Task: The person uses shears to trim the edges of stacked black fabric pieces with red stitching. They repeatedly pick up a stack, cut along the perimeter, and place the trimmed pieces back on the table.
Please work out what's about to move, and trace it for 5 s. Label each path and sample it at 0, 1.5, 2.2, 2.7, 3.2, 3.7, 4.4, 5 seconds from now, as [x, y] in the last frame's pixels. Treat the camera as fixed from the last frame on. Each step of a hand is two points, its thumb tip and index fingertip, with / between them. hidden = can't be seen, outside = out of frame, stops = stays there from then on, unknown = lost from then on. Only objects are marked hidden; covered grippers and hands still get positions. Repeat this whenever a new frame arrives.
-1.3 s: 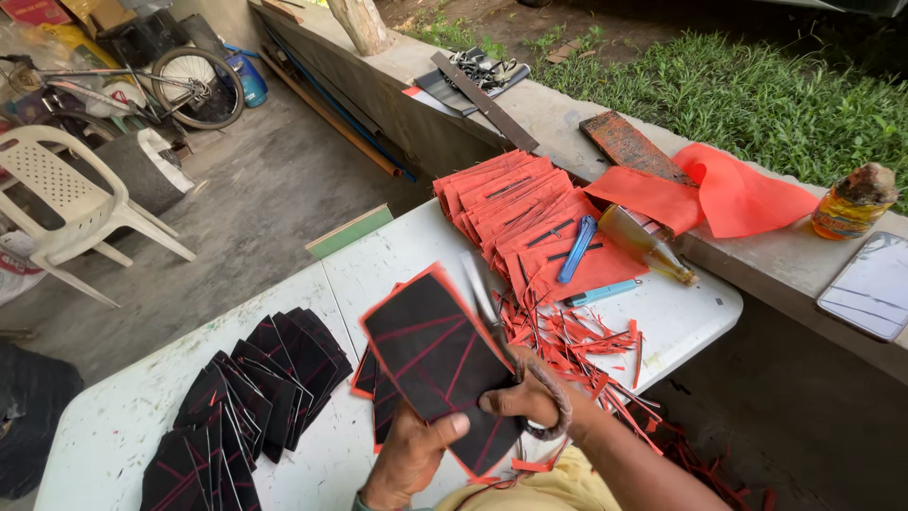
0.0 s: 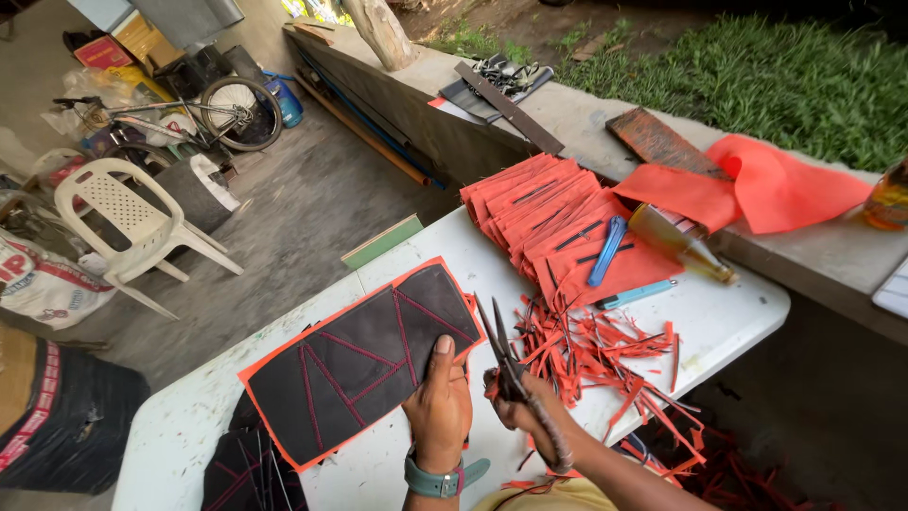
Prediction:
large metal shears with wrapped handles: [514, 380] [508, 388] [512, 381] [520, 386] [526, 388] [525, 386] [522, 394] [515, 399]
black fabric panel with red triangular stitching: [363, 362] [371, 367] [381, 373] [393, 377] [409, 395] [402, 387] [380, 302] [390, 305]
left hand: [444, 345]/[428, 318] [447, 344]/[434, 319] [451, 352]/[442, 331] [460, 361]/[438, 333] [474, 379]/[473, 364] [465, 381]/[460, 359] [409, 344]/[405, 311] [420, 344]/[417, 321]
right hand: [502, 411]/[501, 404] [496, 407]/[500, 402] [495, 401]/[497, 398] [499, 401]/[508, 412] [503, 400]/[505, 402] [514, 403]/[519, 414] [507, 419]/[509, 414] [503, 422]/[495, 405]

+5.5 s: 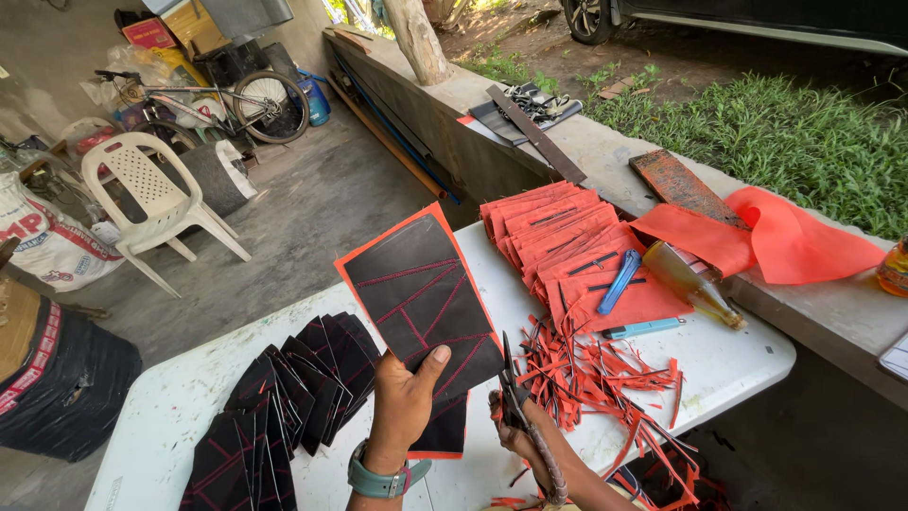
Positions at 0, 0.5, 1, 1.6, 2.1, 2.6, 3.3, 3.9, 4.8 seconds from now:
large metal shears with wrapped handles: [515, 407] [518, 408] [517, 410] [512, 406] [517, 415] [521, 419] [524, 417] [532, 419] [537, 415]
black fabric panel with red triangular stitching: [421, 305] [423, 307] [413, 311] [426, 312] [410, 312] [422, 305] [441, 335] [455, 355] [478, 387]
left hand: [447, 348]/[444, 324] [445, 346]/[445, 330] [442, 352]/[441, 337] [454, 364]/[454, 348] [440, 353]/[440, 339] [446, 344]/[444, 324] [452, 369]/[451, 341] [464, 380]/[464, 354] [481, 405]/[477, 371]
right hand: [502, 432]/[496, 420] [501, 434]/[497, 423] [502, 433]/[499, 413] [503, 433]/[492, 429] [503, 434]/[510, 438] [506, 434]/[509, 443] [511, 434]/[518, 444] [506, 436]/[514, 441] [502, 429]/[498, 419]

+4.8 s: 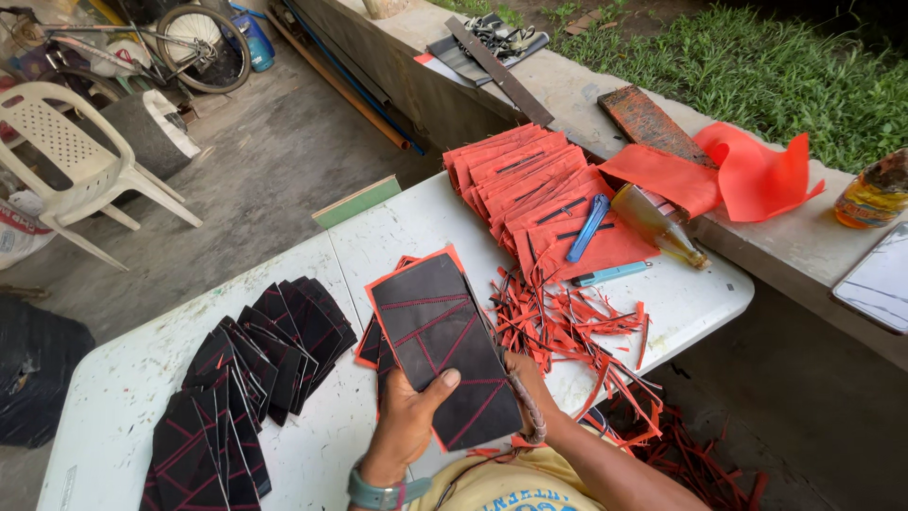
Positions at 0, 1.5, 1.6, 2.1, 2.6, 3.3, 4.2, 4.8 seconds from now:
large metal shears with wrapped handles: [508, 369] [527, 303] [511, 324] [489, 359] [491, 365] [496, 367] [491, 377] [492, 376]
black fabric panel with red triangular stitching: [445, 349] [408, 402] [411, 354] [359, 343] [364, 336] [377, 362] [366, 284] [370, 289]
left hand: [449, 367]/[444, 333] [473, 374]/[460, 342] [455, 358]/[457, 333] [431, 320]/[420, 289] [432, 323]/[423, 301] [449, 348]/[449, 330] [402, 330]/[403, 292] [406, 333]/[405, 303]
right hand: [474, 387]/[469, 376] [482, 342]/[475, 318] [470, 364]/[474, 358] [475, 386]/[476, 370] [473, 383]/[482, 397] [478, 377]/[473, 381] [479, 410]/[472, 387] [483, 408]/[477, 384]

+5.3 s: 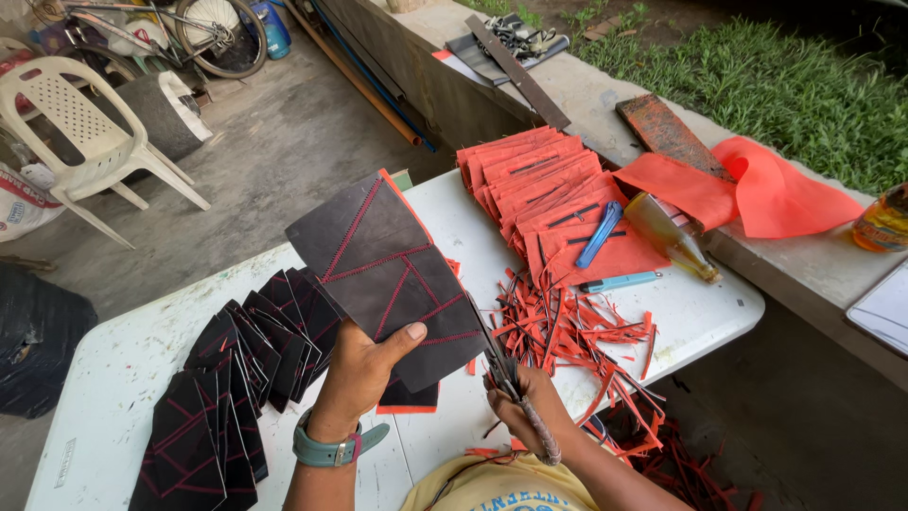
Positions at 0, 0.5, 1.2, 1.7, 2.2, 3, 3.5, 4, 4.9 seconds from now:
large metal shears with wrapped handles: [506, 375] [498, 373] [511, 363] [522, 366] [524, 386] [519, 373] [514, 371] [510, 362] [507, 382]
black fabric panel with red triangular stitching: [389, 280] [384, 279] [407, 303] [423, 317] [406, 317] [430, 355] [438, 379] [444, 402] [407, 349]
left hand: [421, 328]/[419, 292] [410, 312]/[399, 276] [437, 332]/[428, 298] [437, 339]/[432, 298] [415, 310]/[409, 279] [435, 346]/[425, 305] [442, 366]/[431, 324] [450, 381]/[445, 343] [416, 344]/[410, 317]
right hand: [493, 395]/[494, 398] [483, 407]/[480, 393] [493, 386]/[484, 355] [505, 383]/[506, 388] [503, 408]/[492, 390] [483, 377]/[477, 377] [479, 376]/[470, 368] [478, 372]/[471, 362] [489, 405]/[479, 393]

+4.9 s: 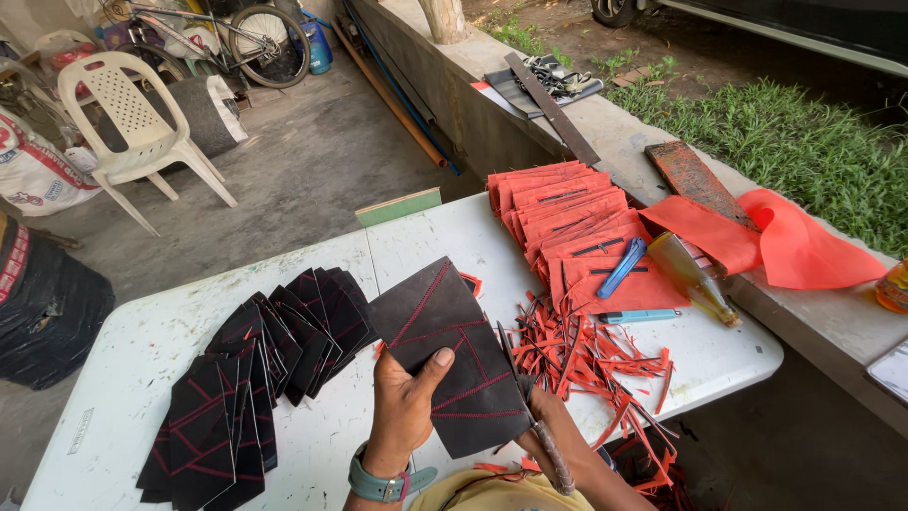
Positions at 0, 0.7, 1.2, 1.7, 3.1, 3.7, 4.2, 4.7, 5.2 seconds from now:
large metal shears with wrapped handles: [526, 403] [559, 372] [550, 373] [529, 337] [486, 386] [493, 391] [501, 383] [501, 379] [505, 376]
black fabric panel with red triangular stitching: [450, 355] [228, 397] [245, 420] stops
black fabric panel with red diagonal stitching: [408, 358] [408, 358] [440, 356] [417, 353] [344, 357] [389, 326] [403, 327] [409, 333] [408, 345]
left hand: [448, 354]/[444, 328] [231, 389]/[208, 349] [434, 382]/[414, 374] [455, 370]/[446, 334] [440, 331]/[422, 307] [455, 329]/[433, 301] [468, 331]/[446, 304] [473, 340]/[451, 312] [474, 351]/[455, 327]
right hand: [507, 424]/[498, 411] [538, 382]/[541, 393] [522, 386]/[533, 406] [491, 368]/[504, 357] [476, 409]/[459, 402] [480, 416]/[475, 398] [486, 406]/[493, 409] [478, 399]/[475, 390] [485, 397]/[476, 371]

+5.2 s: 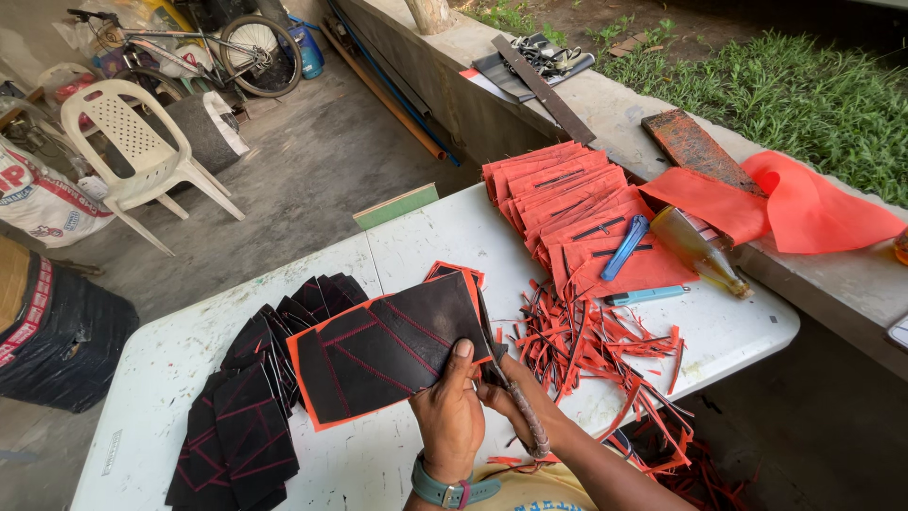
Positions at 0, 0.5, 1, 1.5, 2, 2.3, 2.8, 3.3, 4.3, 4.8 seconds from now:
large metal shears with wrapped handles: [501, 369] [509, 368] [511, 365] [506, 384] [510, 383] [513, 382] [516, 383] [511, 390] [524, 388] [525, 386]
black fabric panel with red diagonal stitching: [390, 349] [410, 355] [370, 324] [387, 271] [381, 280] [393, 274] [421, 306] [419, 308] [459, 356] [467, 369]
left hand: [463, 348]/[444, 325] [483, 358]/[475, 340] [421, 333]/[409, 310] [428, 325]/[423, 305] [428, 336]/[423, 315] [429, 326]/[422, 302] [449, 351]/[443, 319] [427, 328]/[426, 296] [466, 367]/[464, 334] [474, 383]/[471, 345]
right hand: [481, 392]/[472, 366] [493, 383]/[483, 357] [502, 388]/[502, 403] [495, 411]/[483, 379] [504, 417]/[501, 406] [501, 398]/[508, 410] [506, 406]/[509, 401] [505, 413]/[504, 417] [504, 398]/[490, 376] [505, 393]/[491, 385]

